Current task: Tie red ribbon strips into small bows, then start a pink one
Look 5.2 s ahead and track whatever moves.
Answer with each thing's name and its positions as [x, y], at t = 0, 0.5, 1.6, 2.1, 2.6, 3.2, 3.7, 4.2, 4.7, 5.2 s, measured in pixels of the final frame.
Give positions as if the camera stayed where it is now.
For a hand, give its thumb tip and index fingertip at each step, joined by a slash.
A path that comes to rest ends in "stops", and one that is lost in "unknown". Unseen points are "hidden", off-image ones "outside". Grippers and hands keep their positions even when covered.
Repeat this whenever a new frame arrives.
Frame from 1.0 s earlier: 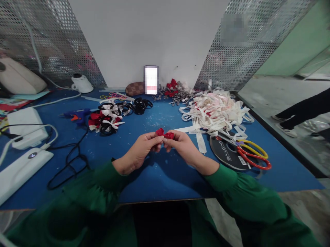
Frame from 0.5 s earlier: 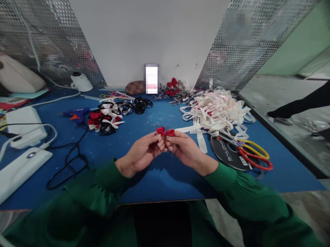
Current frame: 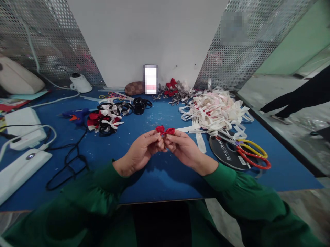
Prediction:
red ribbon bow: [165, 131] [162, 135] [161, 143] [162, 140] [162, 144] [163, 137] [160, 137] [158, 136] [156, 137] [159, 136]
left hand: [161, 133]/[161, 141] [162, 134]/[159, 135] [164, 136]/[159, 139] [160, 135]/[160, 137] [161, 137]/[161, 140] [151, 126]/[158, 135] [159, 131]/[158, 131] [160, 132]/[159, 134] [163, 136]/[162, 136] [165, 137]/[165, 137]
right hand: [167, 136]/[168, 137] [160, 141]/[164, 136] [161, 137]/[165, 142] [163, 135]/[163, 137] [161, 141]/[161, 144] [164, 134]/[165, 137] [166, 133]/[165, 136] [170, 131]/[169, 130] [166, 136]/[166, 139] [167, 138]/[168, 141]

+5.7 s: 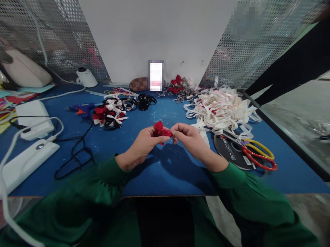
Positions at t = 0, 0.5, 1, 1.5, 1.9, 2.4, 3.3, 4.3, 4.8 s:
red ribbon bow: [163, 131] [163, 131] [167, 144] [165, 141] [163, 140] [166, 138] [167, 142] [166, 139] [169, 138]
left hand: [172, 138]/[170, 133] [170, 138]/[168, 133] [173, 137]/[170, 140] [170, 135]/[165, 139] [168, 133]/[165, 137] [167, 129]/[168, 135] [172, 135]/[167, 133] [172, 138]/[171, 138] [167, 134]/[170, 135]
right hand: [171, 131]/[172, 136] [169, 130]/[173, 136] [171, 132]/[173, 135] [166, 134]/[173, 139] [166, 137]/[171, 142] [169, 134]/[173, 138] [168, 132]/[170, 134] [168, 135]/[168, 138] [171, 130]/[171, 134]

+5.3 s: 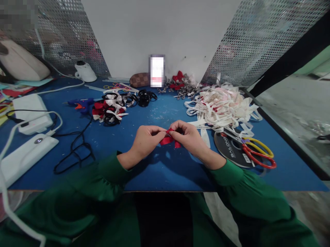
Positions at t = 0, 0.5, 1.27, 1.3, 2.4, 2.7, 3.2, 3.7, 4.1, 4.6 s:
red ribbon bow: [169, 138] [169, 138] [167, 138] [167, 138] [173, 135] [168, 138] [168, 131] [171, 136] stops
left hand: [167, 133]/[171, 134] [168, 131]/[169, 134] [165, 131]/[167, 133] [165, 131]/[166, 133] [173, 137]/[169, 140] [173, 133]/[170, 136] [167, 127]/[167, 130] [166, 129]/[167, 132] stops
right hand: [169, 132]/[171, 134] [168, 131]/[171, 132] [169, 131]/[169, 134] [169, 131]/[169, 134] [176, 126]/[176, 129] [171, 128]/[172, 132] [169, 128]/[173, 132] [165, 135]/[168, 138] [166, 135]/[167, 138] [166, 132]/[168, 139]

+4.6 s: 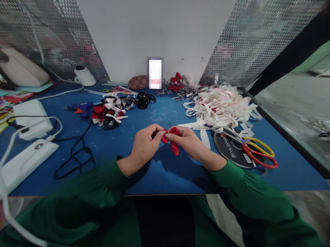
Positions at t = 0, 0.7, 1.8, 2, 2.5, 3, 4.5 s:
red ribbon bow: [171, 137] [171, 140] [159, 128] [160, 128] [157, 124] [157, 124] [156, 121]
left hand: [164, 131]/[165, 136] [166, 130]/[159, 139] [156, 115]/[155, 125] [155, 114]/[155, 125] [157, 116]/[154, 123] [161, 119]/[159, 124] [160, 119]/[156, 126]
right hand: [165, 134]/[168, 141] [166, 136]/[168, 142] [157, 121]/[160, 129] [157, 122]/[160, 129] [157, 118]/[160, 127] [162, 117]/[163, 121] [159, 117]/[160, 125]

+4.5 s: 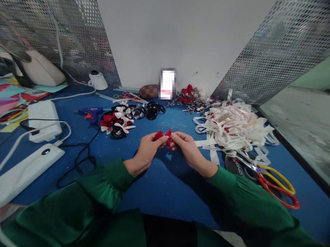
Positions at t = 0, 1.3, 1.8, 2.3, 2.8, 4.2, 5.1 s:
red ribbon bow: [166, 138] [169, 144] [170, 146] [172, 148] [166, 139] stops
left hand: [170, 137]/[165, 143] [174, 141]/[171, 146] [176, 146]/[174, 151] [175, 147]/[174, 153] [164, 129]/[167, 141] [168, 136]/[167, 140] [170, 137]/[167, 143]
right hand: [170, 134]/[170, 142] [170, 136]/[175, 144] [169, 139]/[170, 144] [171, 137]/[174, 144] [171, 135]/[173, 139] [197, 116]/[198, 116] [192, 93]/[193, 91]

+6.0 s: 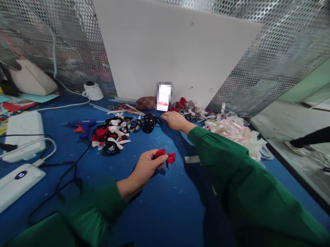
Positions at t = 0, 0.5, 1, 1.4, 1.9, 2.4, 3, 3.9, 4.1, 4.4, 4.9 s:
red ribbon bow: [165, 157] [166, 157] [166, 157] [166, 157] [161, 154] [169, 162] [171, 165] [169, 168] [168, 166] [167, 162] [163, 165]
left hand: [169, 155]/[165, 162] [169, 155]/[166, 162] [169, 155]/[166, 160] [169, 156]/[166, 162] [168, 154]/[165, 157] [173, 159]/[171, 162] [176, 168]/[171, 172] [178, 169]/[175, 173] [175, 163]/[170, 168] [173, 160]/[170, 160] [172, 161]/[168, 162]
right hand: [168, 121]/[162, 119] [194, 110]/[188, 108] unknown

